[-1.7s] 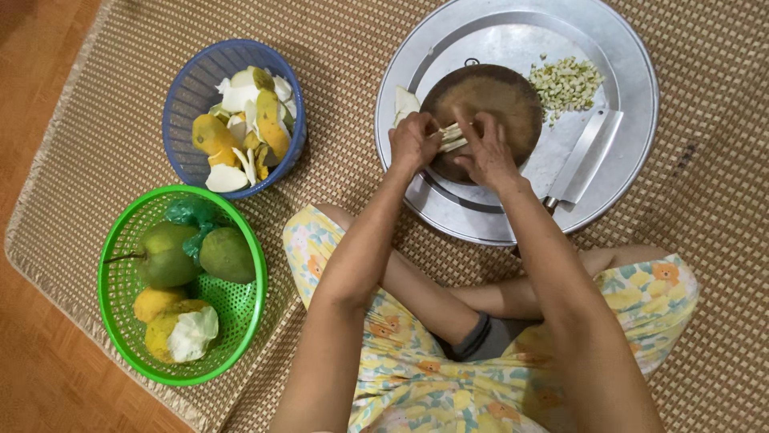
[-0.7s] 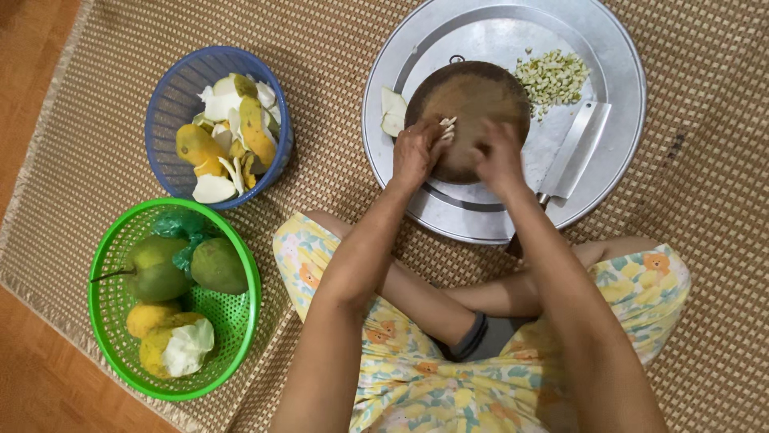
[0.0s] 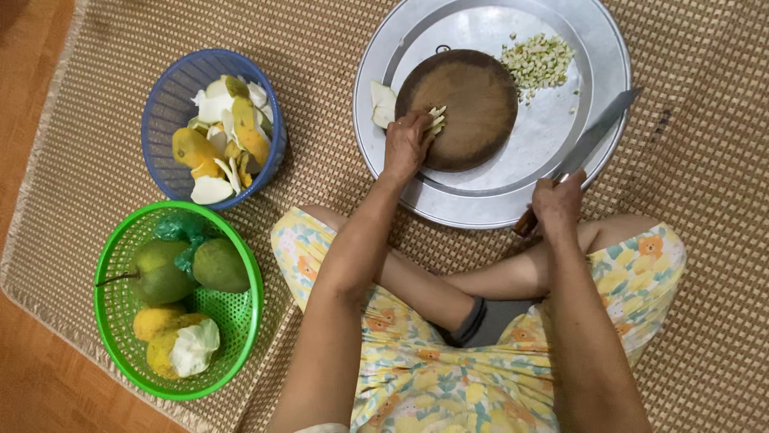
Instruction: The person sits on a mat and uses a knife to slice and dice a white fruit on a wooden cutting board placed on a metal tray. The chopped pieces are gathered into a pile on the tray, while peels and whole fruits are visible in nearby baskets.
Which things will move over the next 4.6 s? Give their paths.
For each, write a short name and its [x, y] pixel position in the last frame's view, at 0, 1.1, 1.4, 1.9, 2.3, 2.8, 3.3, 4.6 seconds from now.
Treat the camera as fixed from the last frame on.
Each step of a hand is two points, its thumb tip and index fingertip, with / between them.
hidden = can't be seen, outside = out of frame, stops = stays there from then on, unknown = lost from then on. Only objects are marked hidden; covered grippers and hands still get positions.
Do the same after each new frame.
kitchen knife: [582, 154] [458, 148] [451, 163] [426, 120] [450, 146] [463, 135] [475, 150] [444, 152]
left hand: [430, 138]/[430, 118] [431, 128]/[430, 119] [424, 134]/[424, 127] [421, 135]/[424, 132] [424, 134]/[426, 123] [426, 134]/[425, 128] [436, 140]/[433, 123] [425, 135]/[425, 129]
right hand: [541, 180]/[574, 163] [480, 201]/[475, 159] [479, 222]/[466, 175] [455, 187]/[442, 139] [480, 210]/[468, 163] [482, 209]/[479, 163] [476, 206]/[496, 165] [473, 210]/[458, 165]

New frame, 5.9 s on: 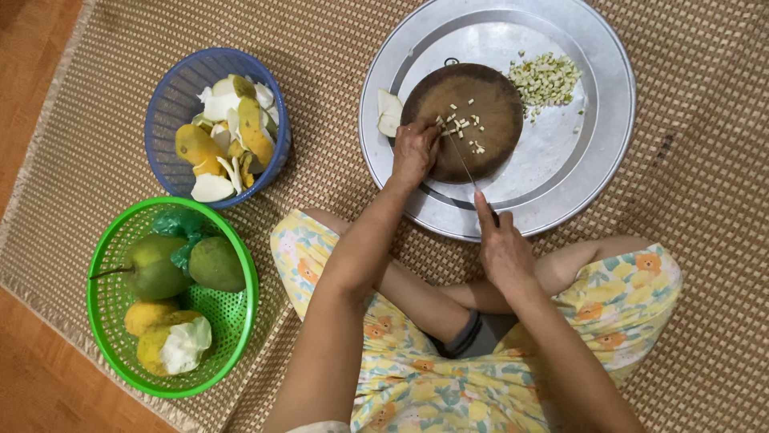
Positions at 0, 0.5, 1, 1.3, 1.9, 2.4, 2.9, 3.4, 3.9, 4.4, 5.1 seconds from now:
kitchen knife: [467, 171] [471, 166] [447, 141] [441, 133] [462, 168] [442, 136] [489, 166] [466, 171] [468, 174] [452, 147] [469, 171]
right hand: [490, 239]/[480, 191] [491, 234]/[485, 191] [478, 209]/[463, 163] [471, 199]/[456, 154] [490, 233]/[476, 192] [472, 199]/[456, 155] [495, 224]/[496, 186] [490, 234]/[480, 194] [487, 234]/[483, 195] [479, 208]/[469, 170] [493, 235]/[489, 196]

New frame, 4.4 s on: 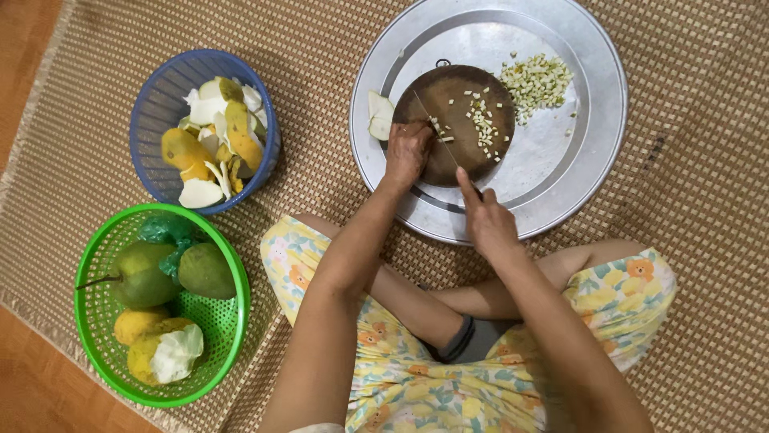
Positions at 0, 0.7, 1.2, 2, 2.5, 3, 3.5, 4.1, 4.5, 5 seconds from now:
kitchen knife: [446, 147] [464, 171] [458, 174] [438, 148] [466, 152] [466, 174] [443, 146] [468, 167] [452, 168] [447, 141]
right hand: [473, 208]/[464, 169] [488, 234]/[483, 196] [477, 231]/[472, 196] [469, 213]/[453, 168] [485, 214]/[484, 176] [480, 231]/[477, 195] [467, 214]/[460, 171] [482, 229]/[483, 193] [472, 225]/[468, 187] [470, 202]/[467, 163]

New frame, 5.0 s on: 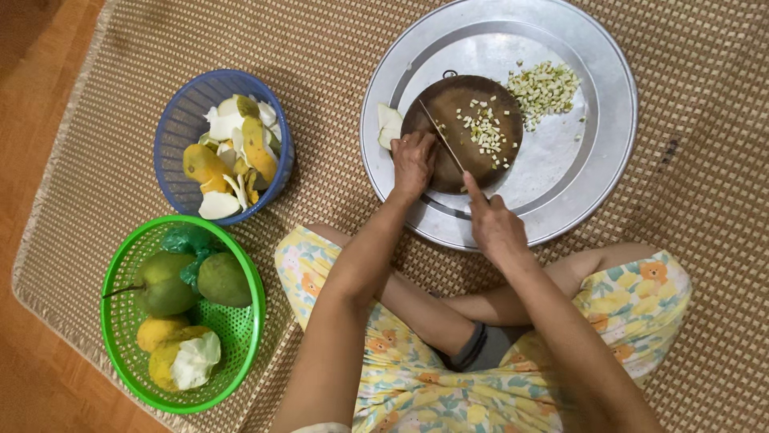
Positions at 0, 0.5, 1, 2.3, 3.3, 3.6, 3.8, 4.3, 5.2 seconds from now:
kitchen knife: [451, 152] [475, 173] [462, 175] [461, 177] [472, 186] [459, 175] [444, 154] [490, 157] [444, 153]
right hand: [475, 211]/[470, 173] [495, 227]/[491, 192] [500, 234]/[479, 194] [504, 240]/[477, 199] [497, 243]/[490, 205] [495, 236]/[475, 196] [480, 213]/[460, 173] [496, 219]/[499, 184] [470, 211]/[461, 173]

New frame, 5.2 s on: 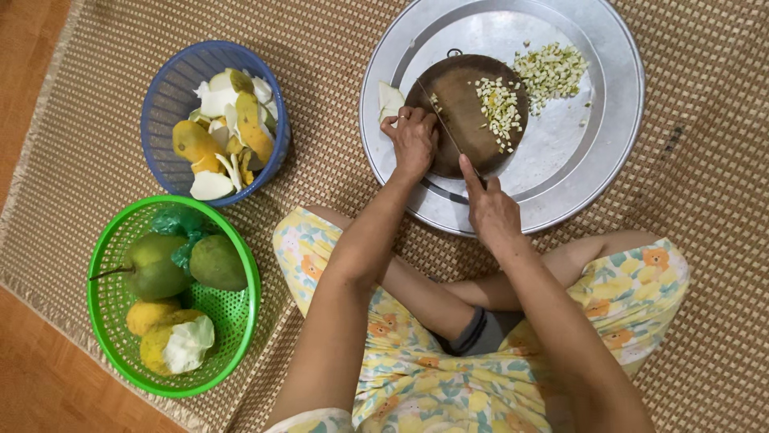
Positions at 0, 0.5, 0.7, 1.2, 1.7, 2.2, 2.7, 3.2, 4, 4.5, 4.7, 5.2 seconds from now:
kitchen knife: [449, 136] [467, 168] [463, 170] [475, 155] [487, 142] [520, 126] [566, 110] [580, 106] [586, 111] [490, 142] [457, 150] [462, 144]
left hand: [433, 130]/[434, 122] [430, 135]/[430, 119] [428, 134]/[432, 121] [440, 133]/[439, 118] [449, 122]/[442, 110] [480, 132]/[475, 106] [507, 114]/[507, 92] [528, 91]/[494, 62] [521, 127]/[532, 89] [430, 126]/[427, 92] [380, 112]/[371, 99] [380, 99]/[373, 92]
right hand: [473, 196]/[466, 157] [483, 224]/[481, 190] [478, 225]/[475, 191] [481, 212]/[488, 177] [500, 201]/[504, 166] [533, 183]/[539, 148] [554, 177]/[572, 144] [560, 172]/[584, 142] [574, 169]/[611, 141] [509, 198]/[526, 166] [487, 202]/[497, 176] [482, 196]/[486, 178]

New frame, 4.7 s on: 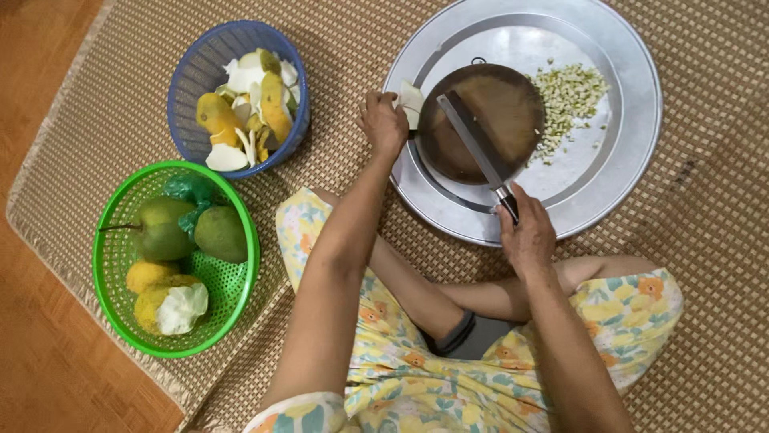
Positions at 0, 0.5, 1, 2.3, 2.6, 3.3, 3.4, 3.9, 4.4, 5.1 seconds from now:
kitchen knife: [478, 154] [483, 149] [483, 142] [469, 154] [468, 149] [458, 117] [469, 143] [473, 159] [448, 100] [481, 173]
white fruit slice with green skin: [408, 105] [410, 87] [421, 93] [449, 116] [450, 116] [452, 120] [454, 121] [454, 121] [446, 116] [452, 121]
left hand: [404, 108]/[397, 94] [406, 95]/[400, 88] [417, 104]/[433, 87] [447, 128]/[447, 117] [445, 128]/[447, 128] [446, 127]/[450, 121] [447, 127]/[452, 118] [444, 128]/[450, 120] [444, 128]/[446, 126] [447, 128]/[449, 120]
right hand: [502, 210]/[515, 184] [496, 203]/[503, 185] [498, 205]/[502, 176] [479, 213]/[481, 178] [479, 215]/[478, 177] [469, 187]/[474, 149] [477, 204]/[482, 168] [482, 219]/[485, 183] [456, 163]/[459, 125] [490, 233]/[494, 194]

